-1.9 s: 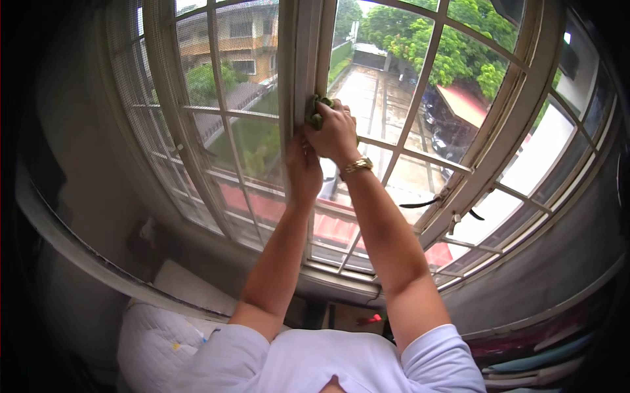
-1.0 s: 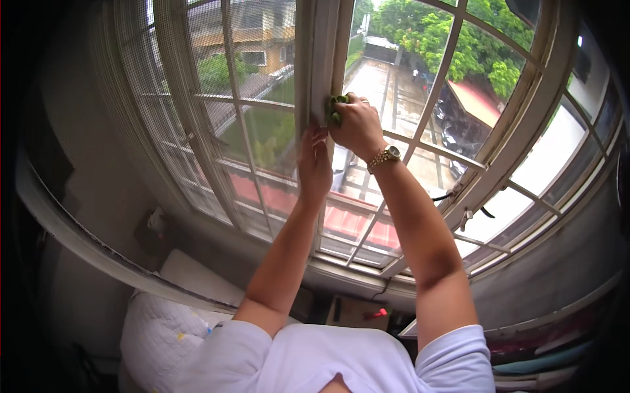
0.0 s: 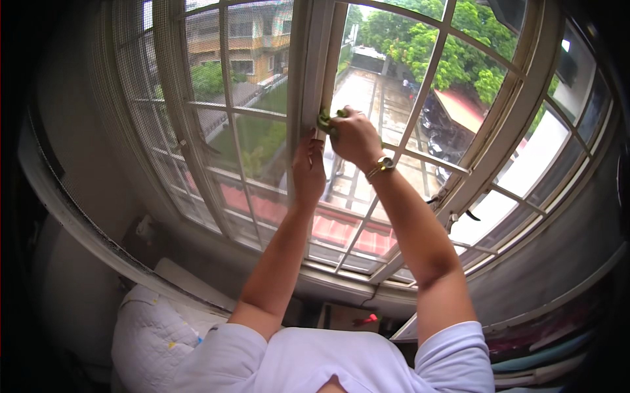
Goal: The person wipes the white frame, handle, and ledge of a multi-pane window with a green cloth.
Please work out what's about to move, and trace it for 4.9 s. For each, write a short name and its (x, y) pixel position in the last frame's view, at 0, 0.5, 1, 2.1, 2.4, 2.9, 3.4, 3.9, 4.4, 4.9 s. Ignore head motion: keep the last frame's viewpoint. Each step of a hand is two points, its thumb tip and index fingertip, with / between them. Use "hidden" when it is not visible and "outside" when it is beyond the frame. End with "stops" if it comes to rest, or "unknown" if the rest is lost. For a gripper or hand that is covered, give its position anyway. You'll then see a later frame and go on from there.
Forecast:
green cloth: (328, 121) (356, 143) (428, 211) (397, 219) (368, 241) (364, 257) (415, 229) (406, 236) (371, 238) (362, 255)
left hand: (315, 144)/(313, 127) (335, 166)/(333, 147) (440, 217)/(445, 199) (394, 198)/(409, 205) (368, 215)/(372, 212) (360, 226)/(364, 225) (378, 185)/(383, 181) (379, 186)/(384, 185) (350, 214)/(354, 209) (358, 236)/(364, 231)
right hand: (333, 130)/(329, 122) (354, 148)/(357, 140) (454, 219)/(469, 205) (398, 209)/(404, 202) (380, 231)/(379, 226) (376, 248)/(375, 242) (409, 232)/(419, 221) (409, 232)/(415, 221) (376, 228)/(375, 218) (374, 247)/(375, 243)

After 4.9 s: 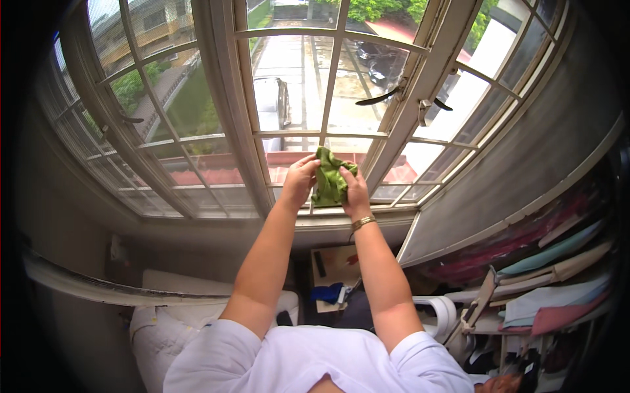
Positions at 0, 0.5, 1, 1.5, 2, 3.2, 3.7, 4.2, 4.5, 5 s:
green cloth: (331, 179) (333, 172) (355, 141) (352, 152) (341, 158) (384, 123) (385, 127) (365, 151) (365, 148) (361, 151)
left hand: (319, 158)/(325, 152) (326, 160)/(333, 149) (355, 149)/(345, 129) (356, 146)/(351, 138) (326, 142)/(348, 143) (383, 129)/(382, 121) (377, 142)/(390, 129) (380, 145)/(389, 134) (375, 146)/(383, 133) (375, 143)/(385, 131)
right hand: (342, 166)/(341, 162) (330, 175)/(332, 158) (368, 136)/(375, 125) (373, 157)/(371, 145) (361, 136)/(359, 132) (408, 135)/(405, 134) (403, 121)/(426, 111) (402, 124)/(424, 116) (394, 130)/(413, 122) (403, 148)/(412, 138)

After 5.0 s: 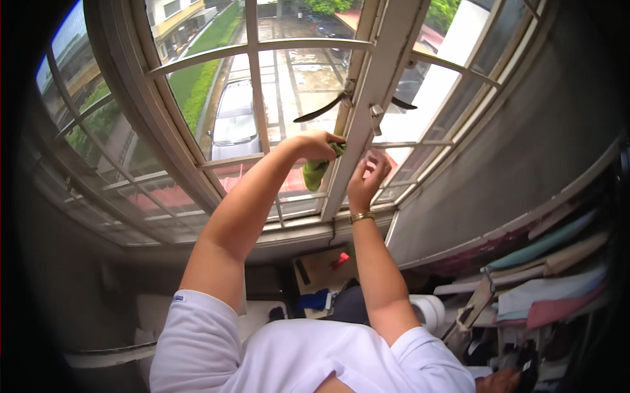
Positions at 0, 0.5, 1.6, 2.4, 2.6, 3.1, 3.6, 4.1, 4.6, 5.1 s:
green cloth: (318, 167) (324, 169) (310, 181) (317, 149) (278, 159) (303, 155) (275, 168) (257, 161) (206, 163) (206, 171)
left hand: (332, 157)/(344, 141) (328, 167)/(329, 147) (309, 167)/(313, 150) (247, 182)/(246, 170) (249, 172)/(254, 164) (242, 176)/(249, 169) (240, 179)/(245, 170) (230, 183)/(233, 175) (215, 186)/(218, 181) (222, 183)/(226, 182)
right hand: (365, 159)/(373, 147) (354, 169)/(356, 163) (320, 172)/(307, 160) (309, 153)/(318, 137) (277, 160)/(280, 146) (300, 151)/(299, 142) (281, 166)/(280, 152) (257, 169)/(262, 149) (210, 161)/(208, 143) (204, 171)/(202, 159)

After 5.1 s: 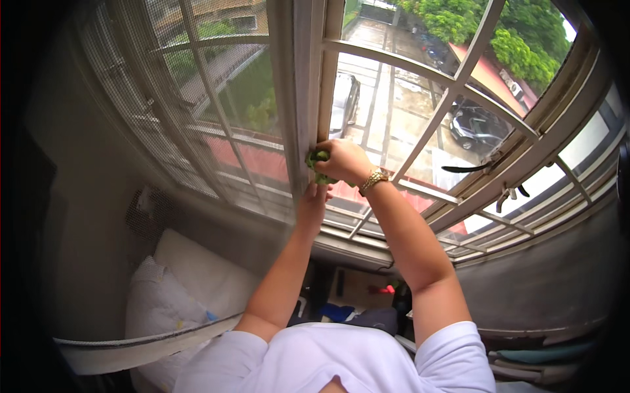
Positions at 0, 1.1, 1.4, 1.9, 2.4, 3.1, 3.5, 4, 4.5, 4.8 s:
green cloth: (318, 163) (326, 187) (315, 192) (329, 191) (348, 192) (362, 213) (359, 208) (343, 191) (323, 148) (328, 185)
left hand: (325, 180)/(327, 179) (314, 172)/(317, 163) (308, 181)/(316, 169) (320, 172)/(332, 169) (343, 172)/(347, 170) (359, 188)/(356, 176) (336, 180)/(341, 188) (325, 179)/(341, 175) (299, 175)/(314, 174) (305, 173)/(317, 167)
right hand: (318, 163)/(317, 149) (317, 172)/(315, 155) (311, 179)/(317, 153) (330, 189)/(332, 153) (340, 210)/(368, 166) (368, 184)/(376, 182) (375, 204)/(377, 201) (340, 186)/(336, 182) (322, 152)/(324, 139) (318, 164)/(311, 161)

